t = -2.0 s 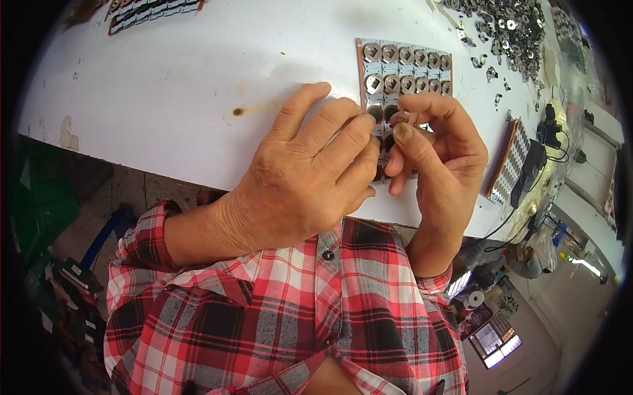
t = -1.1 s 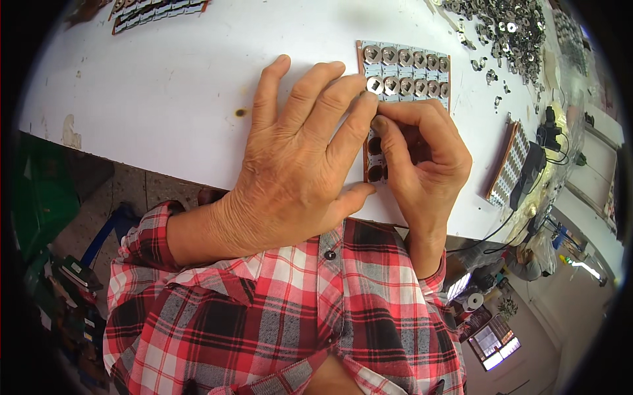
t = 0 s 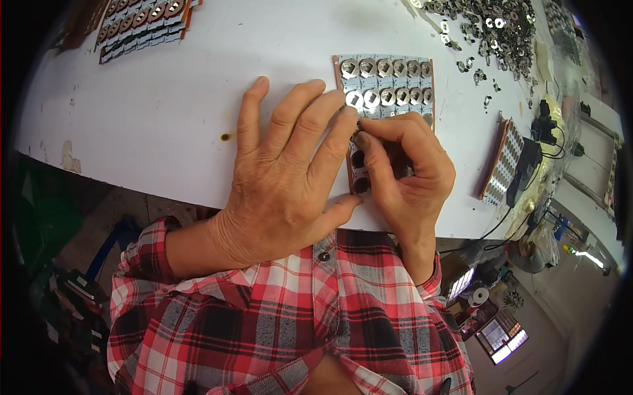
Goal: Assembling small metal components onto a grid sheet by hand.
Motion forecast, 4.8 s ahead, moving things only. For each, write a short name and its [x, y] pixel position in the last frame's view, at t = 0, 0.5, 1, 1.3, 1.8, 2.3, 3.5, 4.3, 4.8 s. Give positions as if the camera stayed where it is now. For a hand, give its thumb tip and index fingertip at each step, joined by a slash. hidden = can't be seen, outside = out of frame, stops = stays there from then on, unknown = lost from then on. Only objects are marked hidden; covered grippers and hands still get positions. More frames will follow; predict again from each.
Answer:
small round metal clip: hidden hidden hidden hidden [459, 65] [394, 138] [379, 131] [370, 124] [389, 83]
left hand: [333, 194]/[351, 114] [335, 190]/[350, 113] [333, 194]/[352, 113] [334, 194]/[353, 113] [325, 190]/[347, 112] [334, 193]/[351, 113] [334, 193]/[356, 112] [337, 196]/[359, 128] [335, 192]/[374, 132]
right hand: [369, 138]/[367, 126] [365, 135]/[363, 126] [368, 134]/[365, 124] [369, 135]/[365, 122] [458, 77]/[459, 71] [409, 130]/[404, 134] [391, 118]/[391, 127] [381, 130]/[378, 121] [453, 87]/[454, 82]

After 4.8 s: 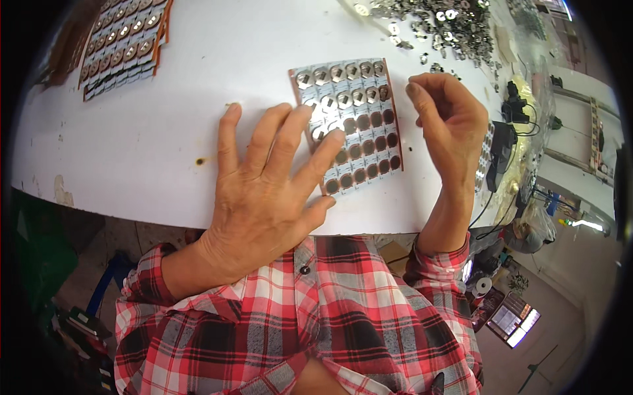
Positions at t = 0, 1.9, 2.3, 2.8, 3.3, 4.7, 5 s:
light blue grid sheet with round pads: [350, 125] [362, 92] [361, 91] [354, 92] stops
small round metal clip: hidden [374, 84] [366, 93] [357, 94] [356, 100] [343, 91] [343, 91]
left hand: [311, 202]/[338, 140] [337, 86]/[344, 61] [329, 83]/[342, 48] [314, 102]/[349, 61] [313, 112]/[347, 67] [305, 100]/[337, 54] [304, 106]/[336, 73]
right hand: [412, 85]/[413, 81] [382, 81]/[376, 72] [373, 91]/[369, 82] [366, 97]/[362, 87] [367, 108]/[360, 100] [376, 90]/[372, 89] [377, 90]/[374, 86]

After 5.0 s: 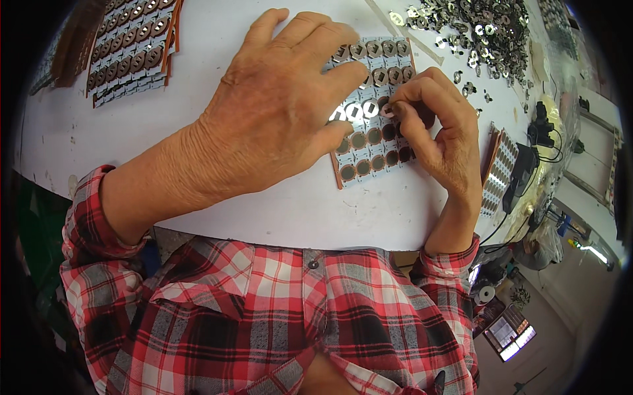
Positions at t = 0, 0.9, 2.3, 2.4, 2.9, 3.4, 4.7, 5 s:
light blue grid sheet with round pads: [376, 108] [372, 108] [369, 99] [368, 99] [370, 101] [371, 95] stops
small round metal clip: [389, 111] [386, 106] [369, 96] stops
small round metal clip: hidden hidden hidden hidden hidden [464, 86] [415, 92] [414, 90]
left hand: [328, 121]/[364, 90] [326, 160]/[363, 115] [321, 159]/[365, 103] [321, 159]/[365, 104] [321, 171]/[367, 108] [317, 166]/[363, 104] [319, 168]/[366, 102] [322, 167]/[372, 103]
right hand: [405, 108]/[402, 103] [397, 110]/[396, 101] [406, 99]/[406, 87] [406, 98]/[406, 85] [404, 101]/[401, 92] [466, 93]/[464, 79] [417, 95]/[422, 80] [415, 93]/[417, 84]

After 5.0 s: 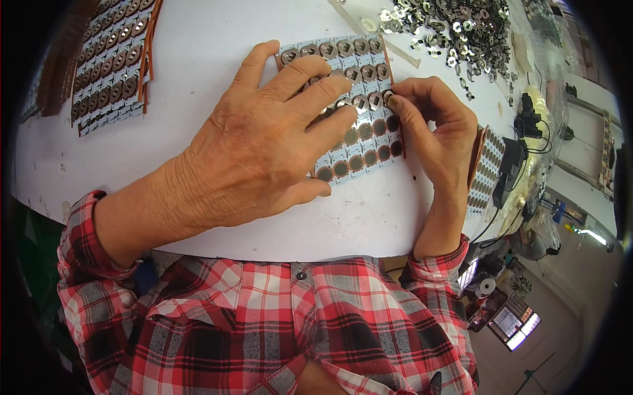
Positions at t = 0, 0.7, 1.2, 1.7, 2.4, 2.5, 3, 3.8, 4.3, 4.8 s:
light blue grid sheet with round pads: [347, 107] [338, 92] [340, 92] [343, 101] [341, 99] [340, 99] [340, 100] [340, 99] [347, 97] [345, 94]
small round metal clip: [389, 98] [385, 82] stops
small round metal clip: hidden [457, 112] [445, 106] [424, 110] [330, 131] [328, 132] [319, 139] [322, 135] [321, 143] [319, 141]
left hand: [303, 181]/[347, 115] [295, 167]/[343, 101] [300, 165]/[346, 101] [306, 119]/[349, 88] [302, 113]/[341, 85] [303, 112]/[340, 83] [312, 117]/[339, 85] [314, 125]/[343, 82] [297, 126]/[339, 90] [293, 114]/[333, 86]
right hand: [393, 99]/[394, 90] [463, 116]/[461, 106] [447, 108]/[447, 103] [427, 104]/[426, 103] [338, 125]/[337, 112] [337, 125]/[336, 115] [331, 136]/[335, 124] [337, 131]/[338, 122] [340, 140]/[335, 132] [415, 59]/[416, 46]

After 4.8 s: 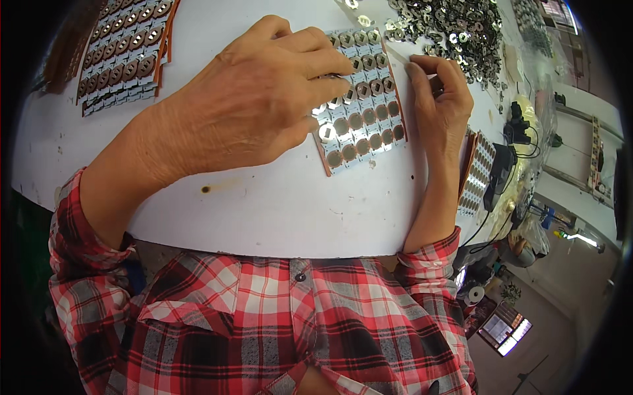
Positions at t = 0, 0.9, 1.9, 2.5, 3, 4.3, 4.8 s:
small round metal clip: [408, 61] [354, 122] [342, 129] stops
left hand: [303, 111]/[343, 86] [319, 119]/[346, 84] [314, 118]/[357, 91] [305, 121]/[341, 94] [313, 121]/[347, 94] [307, 128]/[334, 94] [300, 124]/[317, 101]
right hand: [415, 68]/[417, 57] [374, 115]/[368, 101] [358, 135]/[351, 128] [355, 135]/[350, 125] [357, 135]/[354, 132] [360, 12]/outside [450, 51]/[450, 43]

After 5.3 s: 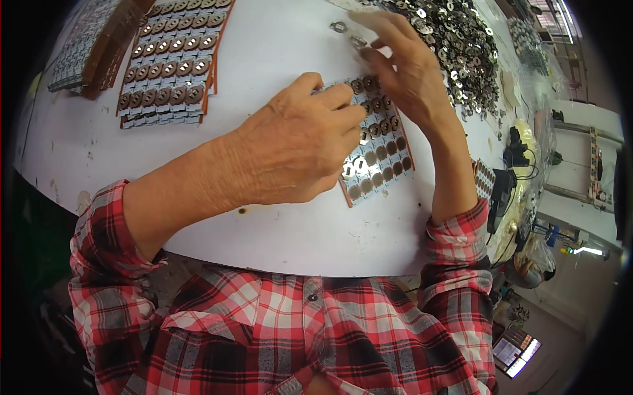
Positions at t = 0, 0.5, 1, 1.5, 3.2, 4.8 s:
small round metal clip: hidden hidden [421, 151] [420, 148] [374, 160] [368, 160]
small round metal clip: hidden hidden [433, 135] [433, 135] hidden [399, 145]
left hand: [321, 162]/[343, 132] [317, 159]/[342, 131] [305, 151]/[344, 126] [308, 146]/[350, 125] [339, 161]/[348, 127] [325, 179]/[354, 132]
right hand: [370, 47]/[355, 26] [433, 106]/[426, 86] [438, 150]/[439, 139] [427, 158]/[424, 144] [385, 160]/[381, 149] [407, 141]/[406, 125]

